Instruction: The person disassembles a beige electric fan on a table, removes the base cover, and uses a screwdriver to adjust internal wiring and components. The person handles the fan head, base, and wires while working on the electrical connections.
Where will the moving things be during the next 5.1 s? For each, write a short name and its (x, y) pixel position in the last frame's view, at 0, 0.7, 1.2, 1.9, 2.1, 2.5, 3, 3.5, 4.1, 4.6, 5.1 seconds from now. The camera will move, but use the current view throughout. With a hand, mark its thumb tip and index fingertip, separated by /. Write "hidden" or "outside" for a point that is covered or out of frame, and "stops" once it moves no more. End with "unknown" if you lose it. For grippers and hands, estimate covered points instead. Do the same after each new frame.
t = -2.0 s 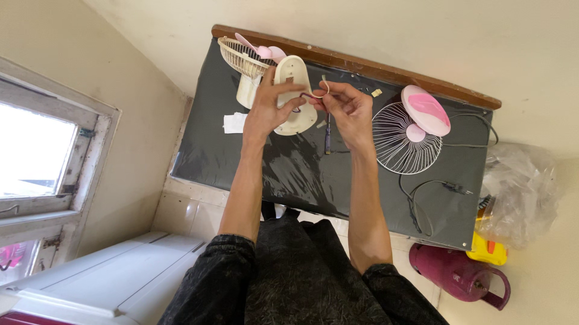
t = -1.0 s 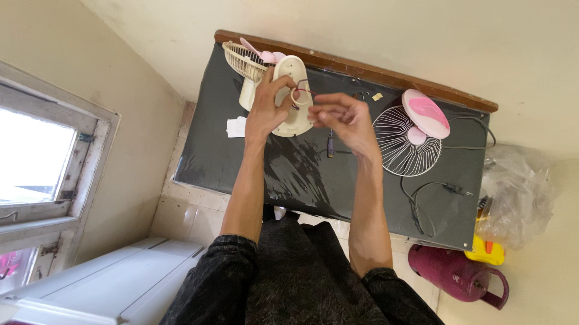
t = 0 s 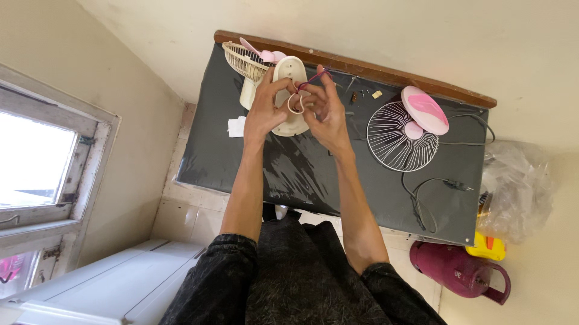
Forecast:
beige table fan with pink blades: (271, 83) (276, 87) (301, 111) (336, 110) stops
left hand: (299, 100)/(293, 93) (305, 104)/(303, 94) (343, 136)/(347, 129) (426, 126)/(431, 120) (471, 121)/(482, 108) (494, 118)/(492, 109) (478, 112)/(470, 96) (486, 107)/(476, 94) (483, 101)/(483, 96) (475, 98)/(475, 90) (422, 113)/(421, 106)
right hand: (296, 109)/(321, 66) (318, 92)/(320, 85) (357, 123)/(355, 123) (438, 126)/(438, 125) (482, 117)/(482, 118) (501, 116)/(503, 117) (481, 106)/(482, 105) (477, 99)/(478, 101) (491, 97)/(491, 99) (487, 104)/(487, 101) (436, 119)/(434, 114)

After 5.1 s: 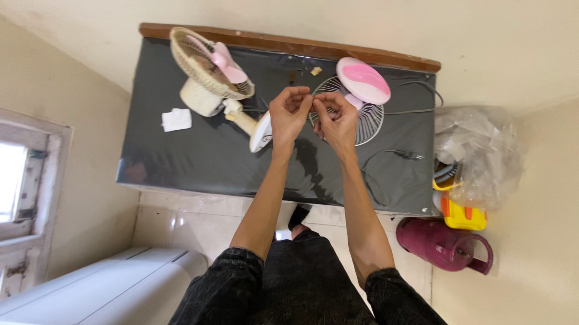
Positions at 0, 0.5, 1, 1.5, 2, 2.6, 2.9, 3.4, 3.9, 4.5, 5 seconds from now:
beige table fan with pink blades: (228, 102) (228, 102) (228, 102) (228, 102) (228, 102) (228, 102) (228, 102) (225, 129) (227, 125) (195, 99) (188, 101)
small brown and cream switch: (292, 78) (292, 78) (291, 81) (289, 84) (293, 107) (288, 136) (282, 142) (282, 158) (272, 160) (221, 122) (197, 109)
left hand: (309, 97)/(308, 90) (297, 105)/(288, 91) (290, 91)/(277, 78) (289, 87)/(286, 80) (288, 110)/(289, 103) (284, 142)/(282, 133) (265, 146)/(264, 138) (269, 177)/(251, 140) (266, 147)/(257, 143) (204, 117)/(195, 97) (210, 115)/(199, 96)
right hand: (316, 100)/(315, 96) (304, 101)/(306, 99) (296, 88)/(297, 85) (296, 89)/(296, 86) (298, 108)/(298, 105) (294, 134)/(294, 131) (289, 139)/(289, 135) (286, 153)/(287, 151) (278, 156)/(278, 153) (227, 115)/(227, 111) (203, 106)/(204, 101)

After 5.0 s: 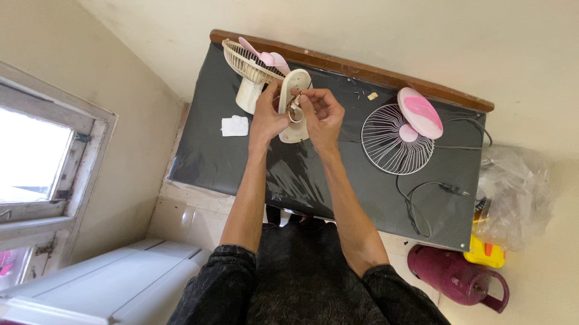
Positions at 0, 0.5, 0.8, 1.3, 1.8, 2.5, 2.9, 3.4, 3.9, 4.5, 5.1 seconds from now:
beige table fan with pink blades: (271, 90) (271, 92) (269, 88) stops
small brown and cream switch: (296, 101) (309, 108) (303, 109) (286, 112) (283, 98) (277, 109) stops
left hand: (299, 109)/(293, 89) (294, 107)/(284, 79) (289, 97)/(271, 73) (270, 104)/(259, 65) (276, 95)/(268, 85) (271, 90)/(266, 69) (263, 91)/(276, 82) (276, 99)/(276, 71) (280, 94)/(281, 77) (273, 92)/(274, 83) (277, 90)/(270, 87)
right hand: (303, 99)/(304, 95) (321, 98)/(320, 94) (311, 102)/(310, 100) (293, 101)/(294, 97) (292, 93)/(294, 88) (285, 102)/(284, 96) (287, 95)/(288, 90) (287, 91)/(287, 87) (293, 86)/(295, 81) (282, 89)/(285, 83) (282, 145)/(276, 119)

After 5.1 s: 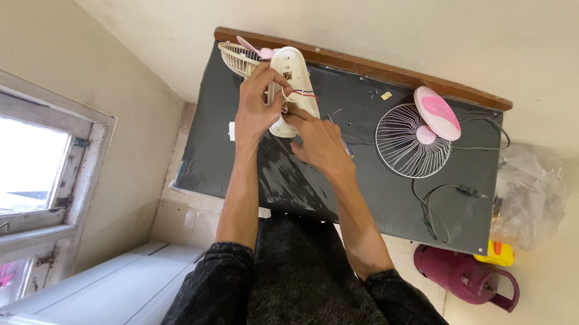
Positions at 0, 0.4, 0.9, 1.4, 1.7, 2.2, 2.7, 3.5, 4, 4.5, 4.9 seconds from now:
small brown and cream switch: (287, 108) (292, 108) (287, 107) (287, 108) (303, 102) (303, 83) (297, 80) (289, 75) (283, 70) (284, 74) (286, 77)
left hand: (291, 90)/(284, 86) (290, 91)/(287, 86) (284, 84)/(279, 83) (284, 85)/(279, 83) (282, 81)/(278, 79) (286, 84)/(281, 83) (288, 84)/(282, 83) (285, 85)/(282, 82) (281, 83)/(284, 77) (285, 83)/(283, 73) (291, 83)/(274, 53)
right hand: (294, 146)/(288, 119) (292, 143)/(287, 120) (281, 140)/(288, 121) (289, 124)/(295, 114) (305, 109)/(303, 89) (296, 90)/(307, 81) (292, 87)/(298, 80) (288, 88)/(293, 76) (287, 86)/(289, 74) (291, 80)/(291, 80) (296, 80)/(297, 77)

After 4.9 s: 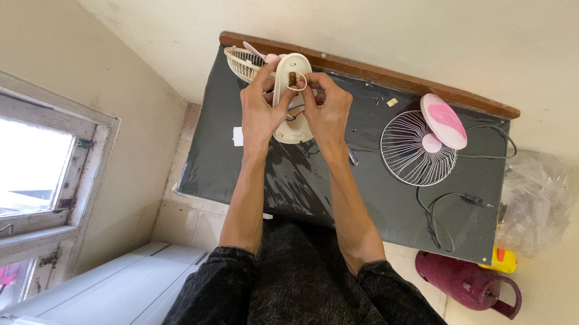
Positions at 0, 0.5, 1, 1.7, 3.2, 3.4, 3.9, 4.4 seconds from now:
beige table fan with pink blades: (276, 88) (277, 89) (277, 89) (279, 88) (280, 91) (282, 92) stops
small brown and cream switch: (292, 79) (294, 78) (295, 78) (297, 78) (302, 84) (305, 86) (307, 89) (308, 92)
left hand: (297, 85)/(281, 55) (297, 84)/(292, 71) (293, 87)/(292, 71) (296, 82)/(293, 78) (301, 82)/(298, 80) (304, 85)/(299, 80) (306, 90)/(302, 85) (308, 91)/(304, 85)
right hand: (302, 82)/(303, 79) (301, 79)/(303, 78) (302, 83)/(305, 80) (303, 83)/(306, 81) (310, 80)/(311, 77) (312, 80)/(313, 80) (310, 85)/(315, 86) (317, 85)/(315, 83)

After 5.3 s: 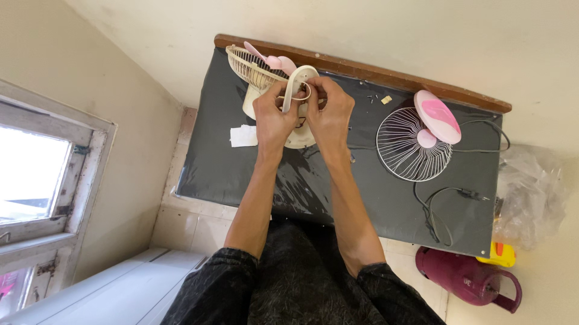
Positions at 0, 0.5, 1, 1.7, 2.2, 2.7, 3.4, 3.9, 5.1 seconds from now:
beige table fan with pink blades: (280, 94) (279, 94) (278, 93) (292, 104) (288, 102) (281, 98) stops
small brown and cream switch: (302, 88) (301, 88) (299, 87) (308, 98) (303, 97) (297, 90) stops
purple-handled screwdriver: (343, 144) (343, 144) (343, 144) (343, 144) (339, 140) (362, 103) (308, 92) (314, 97) (321, 113)
left hand: (300, 91)/(297, 85) (301, 90)/(298, 83) (299, 90)/(293, 83) (310, 103)/(304, 93) (306, 99)/(297, 91) (299, 94)/(291, 86) (292, 93)/(288, 86) (291, 92)/(282, 72) (295, 92)/(286, 96)
right hand: (310, 84)/(309, 80) (305, 84)/(309, 83) (317, 82)/(317, 78) (364, 128)/(363, 122) (340, 150)/(348, 145) (367, 115)/(367, 111) (312, 108)/(316, 98) (321, 109)/(317, 99) (326, 117)/(328, 111)

